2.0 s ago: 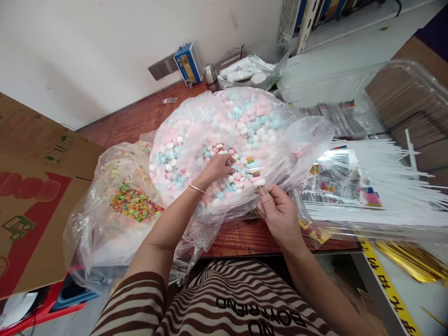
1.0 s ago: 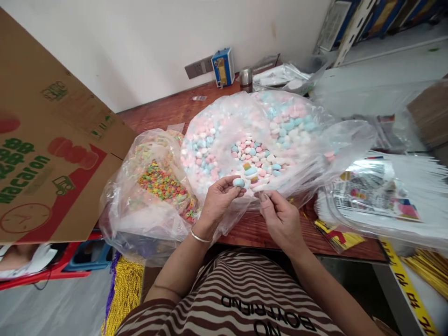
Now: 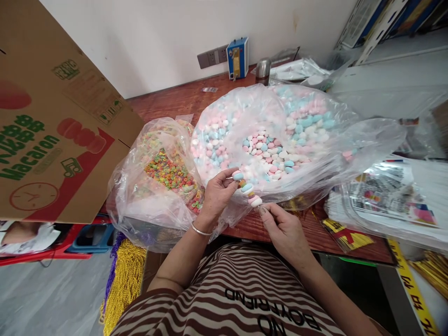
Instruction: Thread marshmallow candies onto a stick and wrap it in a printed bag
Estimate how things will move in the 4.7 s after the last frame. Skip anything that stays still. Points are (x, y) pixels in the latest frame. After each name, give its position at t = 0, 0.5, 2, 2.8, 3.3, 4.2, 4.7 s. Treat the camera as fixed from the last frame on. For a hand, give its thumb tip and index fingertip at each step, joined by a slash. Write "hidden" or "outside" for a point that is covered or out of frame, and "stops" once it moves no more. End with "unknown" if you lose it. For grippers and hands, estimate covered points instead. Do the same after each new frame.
marshmallow candy skewer on a white stick: (249, 191) (250, 191) (248, 199) (250, 205) (246, 207) outside outside
blue marshmallow: (238, 175) (240, 177) (245, 184) hidden hidden hidden hidden
small printed clear candy bag: hidden hidden hidden hidden hidden (407, 201) (417, 201)
left hand: (243, 181)/(239, 170) (244, 182)/(240, 171) (241, 178)/(247, 184) (242, 185)/(246, 185) (238, 189)/(240, 186) (387, 197)/(399, 203) outside
right hand: (261, 209)/(258, 218) (262, 209)/(259, 217) (253, 216)/(250, 218) (255, 226)/(253, 233) (247, 219)/(245, 228) outside outside

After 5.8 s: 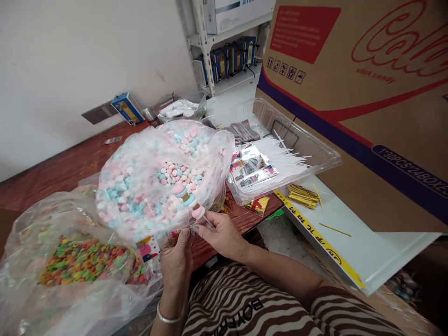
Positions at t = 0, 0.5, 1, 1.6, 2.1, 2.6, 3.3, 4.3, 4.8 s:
marshmallow candy skewer on a white stick: (190, 202) (199, 195) (192, 200) (191, 196) (196, 195) (210, 190) (207, 193) (189, 201) (185, 209)
small printed clear candy bag: (160, 243) (178, 220) (171, 228) (172, 226) (181, 220) (193, 218) (181, 222) (165, 242) (174, 239)
left hand: (187, 226)/(184, 228) (192, 217)/(190, 218) (190, 221)/(186, 228) (190, 217)/(186, 220) (198, 214)/(194, 219) (201, 211)/(197, 219) (186, 217)/(192, 222) (175, 232)/(175, 219) (177, 229)/(177, 239)
right hand: (192, 228)/(196, 231) (199, 218)/(199, 220) (193, 222)/(195, 224) (198, 218)/(197, 221) (202, 219)/(201, 219) (213, 206)/(215, 220) (207, 214)/(207, 213) (184, 229)/(186, 224) (184, 232)/(184, 232)

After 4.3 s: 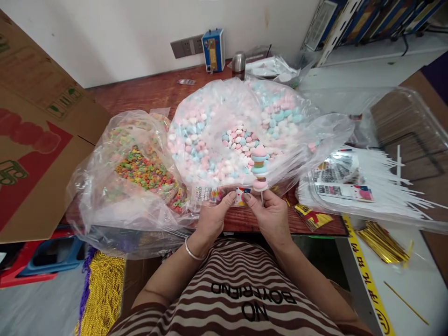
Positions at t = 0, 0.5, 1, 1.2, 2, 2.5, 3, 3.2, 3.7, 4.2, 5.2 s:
marshmallow candy skewer on a white stick: (260, 172) (251, 177) (263, 175) (258, 188) (266, 198) (251, 176) (247, 183) (255, 188) (265, 184) (254, 203) (251, 210)
small printed clear candy bag: (221, 196) (230, 198) (220, 190) (214, 190) (217, 191) (229, 198) (233, 198) (231, 196) (219, 192) (211, 191) (209, 191)
left hand: (238, 193)/(233, 181) (241, 191)/(230, 200) (226, 185)/(222, 196) (215, 181)/(217, 194) (221, 187)/(219, 192) (239, 197)/(230, 194) (249, 198)/(240, 194) (249, 196)/(241, 193) (227, 186)/(222, 195) (218, 186)/(215, 196) (218, 189)/(213, 193)
right hand: (243, 195)/(242, 191) (243, 198)/(238, 197) (262, 196)/(253, 199) (268, 210)/(262, 214) (272, 214)/(269, 221) (249, 205)/(247, 193) (251, 205)/(247, 200) (257, 203)/(255, 204) (272, 209)/(267, 204) (275, 223)/(263, 214) (274, 230)/(261, 227)

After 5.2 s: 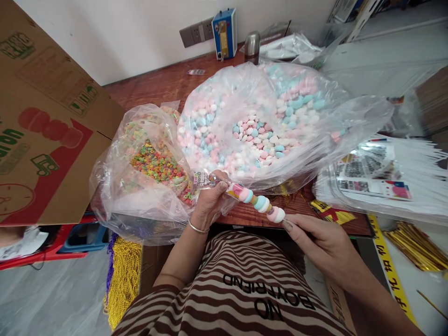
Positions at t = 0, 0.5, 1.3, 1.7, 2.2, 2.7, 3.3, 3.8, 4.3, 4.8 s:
marshmallow candy skewer on a white stick: (262, 204) (265, 200) (253, 197) (247, 194) (246, 191) (244, 188) (244, 192) (247, 185) stops
small printed clear candy bag: (218, 184) (223, 182) (226, 175) (230, 171) (230, 172) (226, 169) (230, 172) (230, 164) (227, 169) (227, 164)
left hand: (227, 182)/(223, 186) (234, 178)/(227, 184) (233, 165)/(237, 166) (240, 166)/(245, 168) (232, 163)/(244, 168) (230, 162)/(237, 156) (225, 158)/(241, 166) (221, 154)/(232, 152) (220, 152)/(234, 155) (227, 154)/(234, 151)
right hand: (286, 225)/(272, 222) (289, 221)/(278, 219) (274, 217)/(271, 216) (265, 212)/(260, 220) (260, 208)/(256, 214) (256, 207)/(251, 206) (256, 205)/(252, 218) (259, 202)/(256, 199) (257, 206)/(254, 215) (257, 204)/(250, 217)

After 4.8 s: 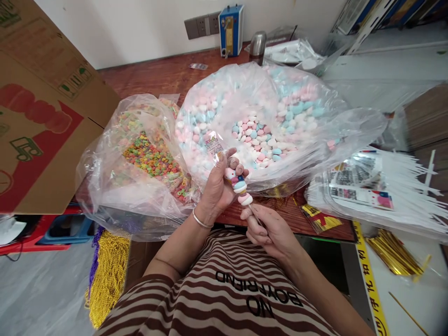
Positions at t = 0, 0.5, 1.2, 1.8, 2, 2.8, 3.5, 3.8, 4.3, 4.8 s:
small printed clear candy bag: (225, 163) (226, 167) (229, 166) (227, 167) (229, 168) (228, 172) (230, 165) (237, 172) (231, 167) (237, 170)
left hand: (226, 152)/(233, 151) (239, 163)/(235, 157) (239, 166)/(240, 171) (232, 159)/(239, 172) (234, 159)/(241, 176) (224, 152)/(233, 159) (237, 159)/(239, 154) (238, 158)/(240, 167) (238, 160)/(240, 167) (238, 158)/(247, 157)
right hand: (252, 205)/(244, 218) (255, 206)/(253, 198) (252, 204)/(253, 194) (252, 208)/(249, 217) (254, 206)/(249, 218) (252, 206)/(249, 202) (256, 200)/(251, 210) (250, 209)/(246, 207) (256, 205)/(254, 203) (258, 200)/(254, 209)

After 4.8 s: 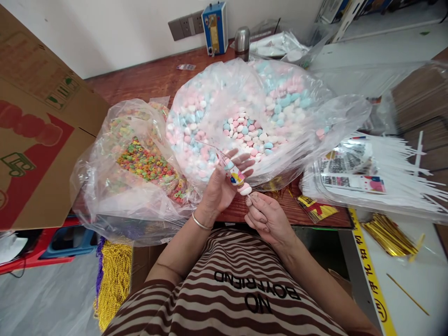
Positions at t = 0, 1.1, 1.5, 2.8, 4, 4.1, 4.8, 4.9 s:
marshmallow candy skewer on a white stick: (237, 179) (234, 175) (237, 171) (233, 174) (244, 161) (245, 161) (242, 167) (246, 170)
small printed clear candy bag: (227, 167) (224, 162) (232, 164) (227, 164) (243, 153) (243, 154) (238, 162) (242, 163)
left hand: (226, 156)/(236, 154) (234, 152)/(235, 151) (249, 165)/(250, 165) (226, 151)/(234, 157) (241, 175)/(241, 170) (240, 176)/(242, 171) (241, 181)/(244, 181) (243, 184)/(246, 184)
right hand: (250, 195)/(248, 205) (248, 197)/(244, 200) (251, 194)/(246, 198) (249, 197)/(247, 207) (247, 190)/(245, 193) (247, 191)/(245, 194) (252, 185)/(252, 176) (251, 186)/(245, 179)

